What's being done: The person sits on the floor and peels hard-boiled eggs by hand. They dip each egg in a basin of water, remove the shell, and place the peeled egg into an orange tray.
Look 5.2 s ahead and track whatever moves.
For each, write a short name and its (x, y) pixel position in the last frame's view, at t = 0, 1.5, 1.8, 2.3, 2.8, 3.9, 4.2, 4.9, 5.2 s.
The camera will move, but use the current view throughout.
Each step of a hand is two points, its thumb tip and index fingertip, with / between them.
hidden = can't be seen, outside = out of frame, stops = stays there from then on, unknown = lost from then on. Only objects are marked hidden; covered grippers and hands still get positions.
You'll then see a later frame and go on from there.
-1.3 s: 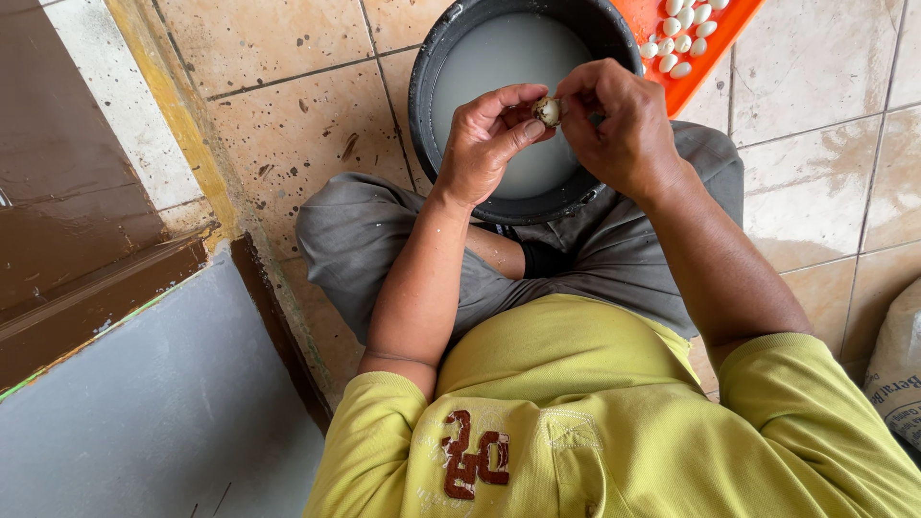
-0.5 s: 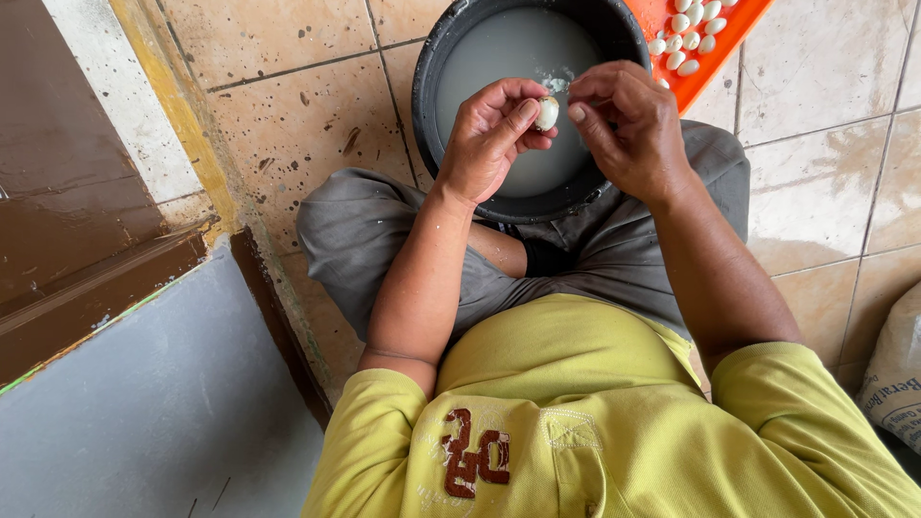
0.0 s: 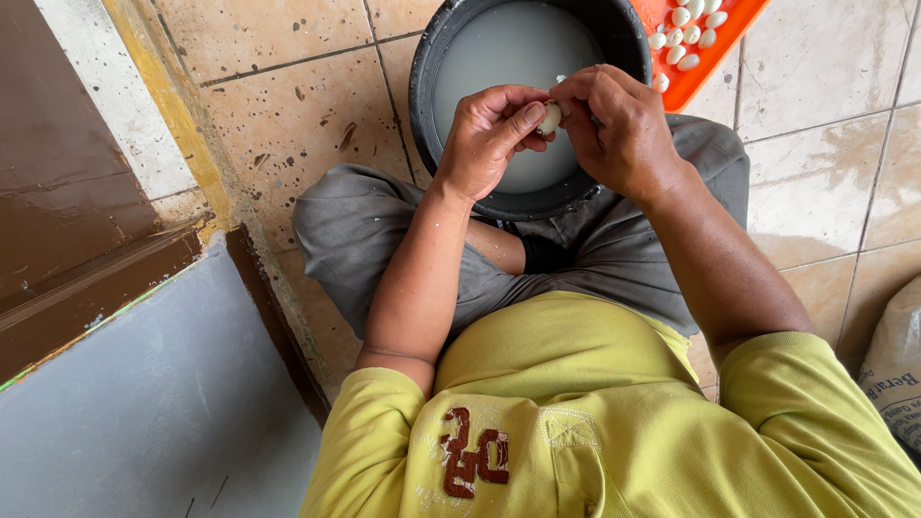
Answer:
small quail egg: (548, 117) (549, 107) (551, 109) (548, 98) (543, 97) (537, 88) (535, 96) (537, 92) (529, 86)
left hand: (535, 109)/(550, 97) (535, 113)/(548, 93) (538, 116)/(550, 97) (528, 106)/(544, 81) (543, 117)/(546, 79) (540, 106)/(535, 69) (544, 106)/(532, 79) (542, 102)/(544, 78) (521, 91)/(535, 68)
right hand: (564, 96)/(564, 93) (575, 100)/(564, 86) (568, 96)/(565, 86) (579, 80)/(580, 74) (580, 92)/(573, 83) (578, 93)/(566, 89) (548, 103)/(555, 93) (568, 79)/(572, 73) (581, 77)/(575, 76)

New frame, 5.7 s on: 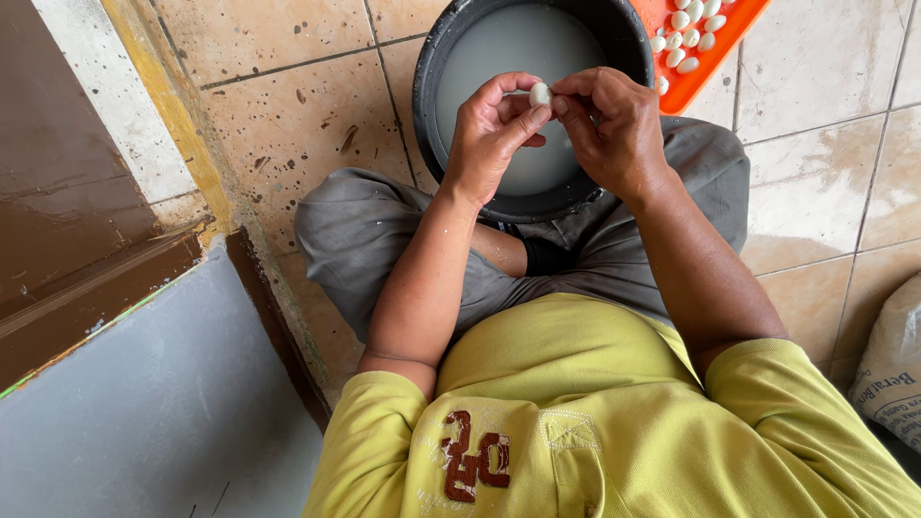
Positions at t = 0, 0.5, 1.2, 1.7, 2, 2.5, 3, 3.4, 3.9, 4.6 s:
small quail egg: (540, 96) (545, 105) (553, 112) (536, 106) (540, 111) (539, 107) (545, 112) (549, 124) (535, 117) hidden
left hand: (542, 107)/(540, 87) (559, 117)/(541, 101) (543, 108)/(561, 92) (525, 93)/(535, 91) (531, 99)/(535, 102) (524, 96)/(543, 95) (555, 122)/(566, 83) (557, 138)/(555, 70) (536, 125)/(529, 55) (507, 124)/(497, 84)
right hand: (556, 96)/(562, 88) (565, 102)/(569, 91) (574, 113)/(574, 104) (544, 117)/(559, 96) (558, 108)/(558, 100) (562, 97)/(562, 92) (578, 107)/(579, 94) (562, 122)/(555, 104) (534, 94)/(520, 95) (565, 144)/(562, 134)

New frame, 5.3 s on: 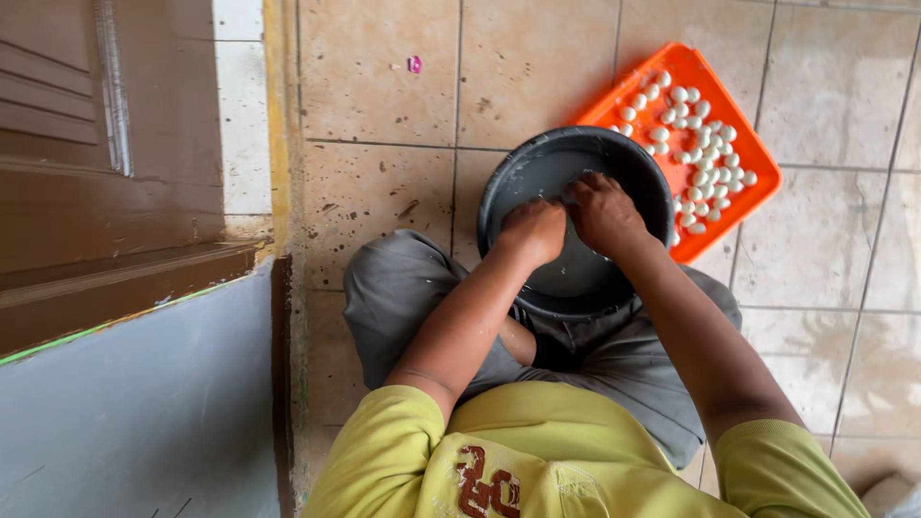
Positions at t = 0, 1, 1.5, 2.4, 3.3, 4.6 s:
left hand: (548, 224)/(552, 215) (569, 280)/(576, 262) (568, 291)/(563, 268) (554, 266)/(552, 240) (544, 268)/(543, 243) (587, 304)/(583, 277)
right hand: (570, 202)/(568, 186) (570, 278)/(577, 257) (538, 342)/(537, 316) (526, 317)/(519, 306) (522, 311)/(516, 301) (609, 306)/(601, 299)

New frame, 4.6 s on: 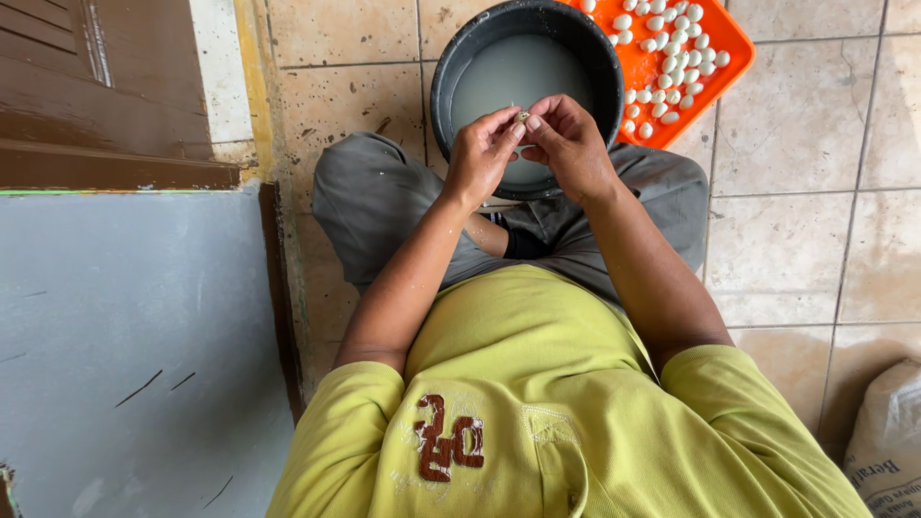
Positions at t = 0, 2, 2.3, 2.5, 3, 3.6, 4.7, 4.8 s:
small quail egg: (522, 118) (524, 131) (525, 131) (527, 132) (534, 135) (514, 145) (518, 151) (521, 155)
left hand: (520, 126)/(520, 110) (524, 135)/(528, 122) (523, 136)/(528, 122) (528, 135)/(532, 122) (534, 138)/(537, 130) (513, 145)/(519, 136) (504, 147)/(520, 139) (510, 149)/(523, 145)

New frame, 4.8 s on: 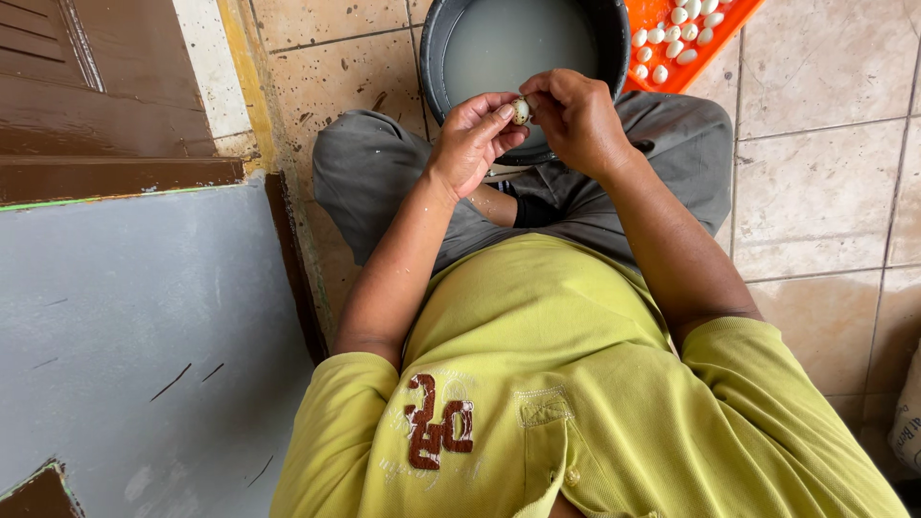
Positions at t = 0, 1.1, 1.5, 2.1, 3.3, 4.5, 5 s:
left hand: (507, 106)/(522, 101) (522, 111)/(532, 103) (508, 96)/(515, 74) (530, 116)/(529, 101) (521, 110)/(534, 92) (509, 105)/(522, 83) (518, 107)/(535, 89)
right hand: (531, 98)/(530, 89) (540, 110)/(552, 100) (553, 93)/(545, 81) (542, 97)/(543, 94) (543, 99)/(544, 89) (548, 91)/(541, 87) (540, 92)/(543, 90)

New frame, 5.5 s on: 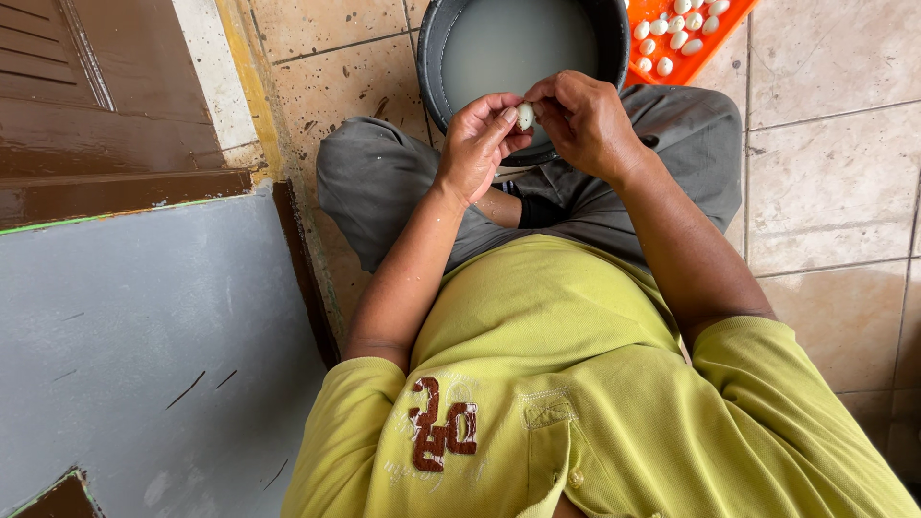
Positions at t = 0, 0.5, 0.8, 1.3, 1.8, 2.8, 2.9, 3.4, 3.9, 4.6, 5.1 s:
small quail egg: (524, 117) (526, 108) (519, 99) (510, 99) (515, 109) (525, 130) (530, 130) (544, 113) (517, 105) hidden hidden
left hand: (512, 108)/(524, 103) (500, 98)/(518, 98) (529, 109)/(518, 84) (498, 99)/(505, 90) (509, 93)/(519, 94) (528, 138)/(530, 108) (533, 139)/(535, 109) (539, 122)/(544, 90) (511, 103)/(515, 71) (518, 54)/(495, 8) (489, 79)/(485, 75)
right hand: (538, 104)/(533, 101) (540, 94)/(542, 88) (539, 98)/(543, 91) (549, 101)/(540, 79) (530, 103)/(524, 90) (536, 124)/(533, 118) (540, 117)/(536, 112) (556, 97)/(560, 90) (582, 63)/(571, 58) outside (494, 35)/(498, 30)

